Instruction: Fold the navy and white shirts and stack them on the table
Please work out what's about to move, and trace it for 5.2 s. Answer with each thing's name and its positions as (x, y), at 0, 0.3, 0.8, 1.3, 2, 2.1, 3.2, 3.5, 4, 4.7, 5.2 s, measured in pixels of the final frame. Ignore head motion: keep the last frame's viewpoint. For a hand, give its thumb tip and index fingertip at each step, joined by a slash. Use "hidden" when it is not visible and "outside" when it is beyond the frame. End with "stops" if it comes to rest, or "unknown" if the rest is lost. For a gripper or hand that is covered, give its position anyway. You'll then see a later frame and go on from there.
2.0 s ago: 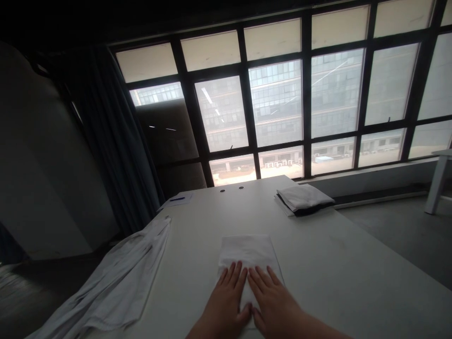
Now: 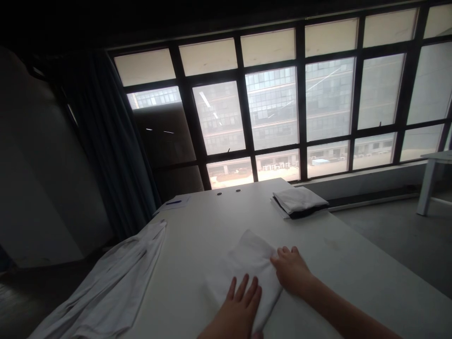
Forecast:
folded white shirt: (245, 273) (255, 278) (260, 280) (252, 289) (260, 289) (260, 287) (247, 261) (246, 256) (245, 253) (247, 263) (247, 277)
left hand: (264, 338)/(266, 288) (259, 307)/(258, 281) (249, 295)/(238, 265) (213, 263)/(212, 259) (250, 310)/(244, 268) (244, 301)/(236, 263) (219, 294)/(232, 280) (225, 284)/(237, 276) (224, 281)/(230, 263) (202, 247)/(201, 245) (223, 264)/(219, 254)
right hand: (280, 268)/(275, 265) (258, 296)/(252, 289) (269, 263)/(269, 247) (269, 273)/(276, 275) (267, 270)/(262, 263) (267, 271)/(263, 265) (266, 310)/(255, 292) (264, 294)/(257, 283) (268, 263)/(259, 261) (286, 223)/(282, 224) (269, 267)/(265, 259)

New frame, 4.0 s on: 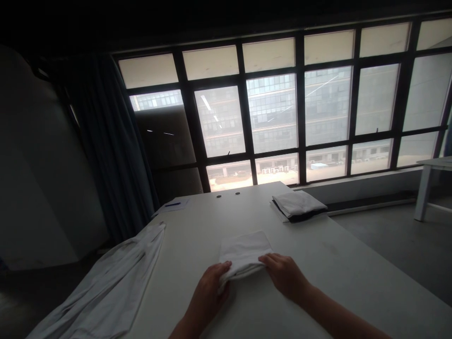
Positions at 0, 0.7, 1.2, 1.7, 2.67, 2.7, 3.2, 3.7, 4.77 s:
folded white shirt: (244, 256) (248, 265) (246, 281) (246, 274) (246, 266) (246, 266) (250, 258) (252, 260) (282, 246)
left hand: (224, 284)/(230, 266) (203, 249)/(202, 247) (223, 267)/(219, 258) (257, 334)/(252, 280) (243, 313)/(252, 297) (243, 313)/(252, 296) (232, 289)/(241, 276) (238, 312)/(248, 277) (236, 283)/(237, 294)
right hand: (267, 266)/(258, 265) (285, 226)/(281, 227) (269, 271)/(264, 263) (261, 293)/(255, 266) (265, 293)/(258, 292) (265, 291)/(259, 292) (263, 289)/(253, 269) (270, 269)/(260, 264) (290, 231)/(285, 232)

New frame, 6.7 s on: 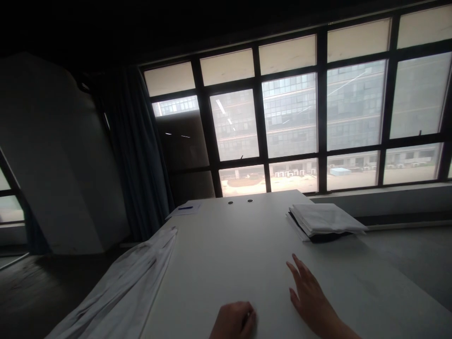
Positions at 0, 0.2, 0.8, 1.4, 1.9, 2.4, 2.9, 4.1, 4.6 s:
white long-sleeved shirt: (124, 292) (124, 292) (124, 292) (124, 292) (124, 292) (124, 292) (124, 292) (130, 307) (234, 322)
left hand: (251, 314)/(251, 323) (251, 316)/(254, 322) (250, 322)/(253, 324) (251, 324)/(254, 324) (250, 325)/(255, 326) (250, 325)/(254, 328) (250, 326)/(253, 329) (186, 297)/(192, 293) outside/(251, 300)
right hand: (295, 287)/(288, 264) (291, 287)/(287, 274) (281, 326)/(279, 299) (281, 326)/(278, 298) (280, 328)/(279, 299) (279, 326)/(278, 299) (278, 325)/(278, 299) (279, 319)/(277, 299) outside/(264, 323)

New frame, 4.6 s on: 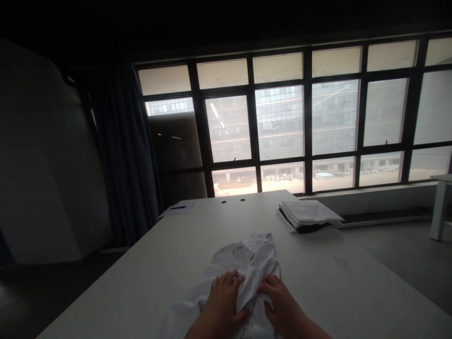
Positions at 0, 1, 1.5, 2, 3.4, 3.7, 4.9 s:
white long-sleeved shirt: (233, 292) (239, 290) (248, 290) (242, 291) (257, 291) (256, 292) (242, 283)
left hand: (246, 314)/(246, 278) (248, 301)/(257, 298) (218, 299)/(217, 271) (210, 297)/(197, 301) (227, 290)/(231, 270) (227, 290)/(226, 270) (222, 289)/(224, 272)
right hand: (272, 308)/(258, 296) (253, 308)/(245, 303) (310, 242)/(315, 232) (277, 318)/(263, 311) (283, 290)/(284, 290) (289, 259)/(285, 258) (265, 258)/(271, 245)

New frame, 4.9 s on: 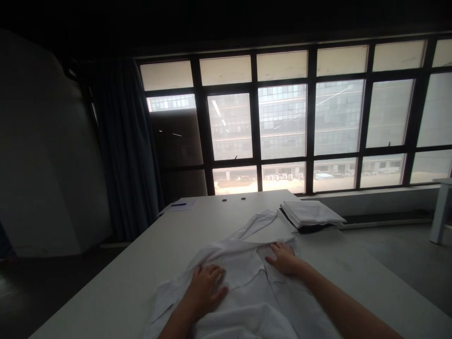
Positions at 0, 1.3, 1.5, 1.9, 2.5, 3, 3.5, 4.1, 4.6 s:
white long-sleeved shirt: (244, 282) (244, 267) (244, 263) (243, 263) (242, 265) (241, 263) (242, 283) (244, 288) (244, 288)
left hand: (223, 288)/(225, 271) (224, 318)/(215, 275) (216, 292)/(211, 265) (206, 273)/(206, 266) (208, 277)/(208, 265) (208, 274)/(211, 270) (211, 295)/(205, 295) (246, 309)/(245, 276) (239, 297)/(233, 268)
right hand: (267, 258)/(272, 245) (277, 257)/(278, 246) (279, 256)/(279, 245) outside (237, 285)/(231, 284) (274, 243)/(276, 240) (294, 302)/(293, 286) (286, 247)/(283, 238) (279, 246)/(283, 247)

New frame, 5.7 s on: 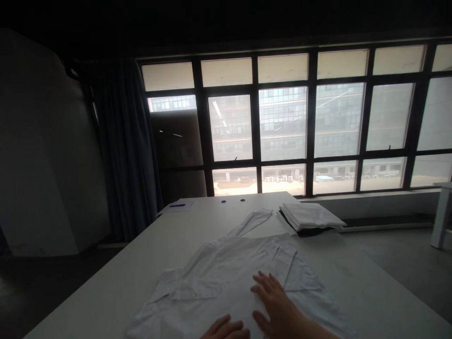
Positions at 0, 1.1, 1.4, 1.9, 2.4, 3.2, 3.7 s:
white long-sleeved shirt: (240, 287) (243, 292) (243, 292) (242, 290) (252, 301) (260, 300) (254, 301)
right hand: (258, 310)/(251, 292) (339, 313)/(344, 319) (328, 294)/(327, 296) (299, 322)/(285, 291) (311, 334)/outside (232, 261)/(240, 248) (228, 252)/(223, 249)

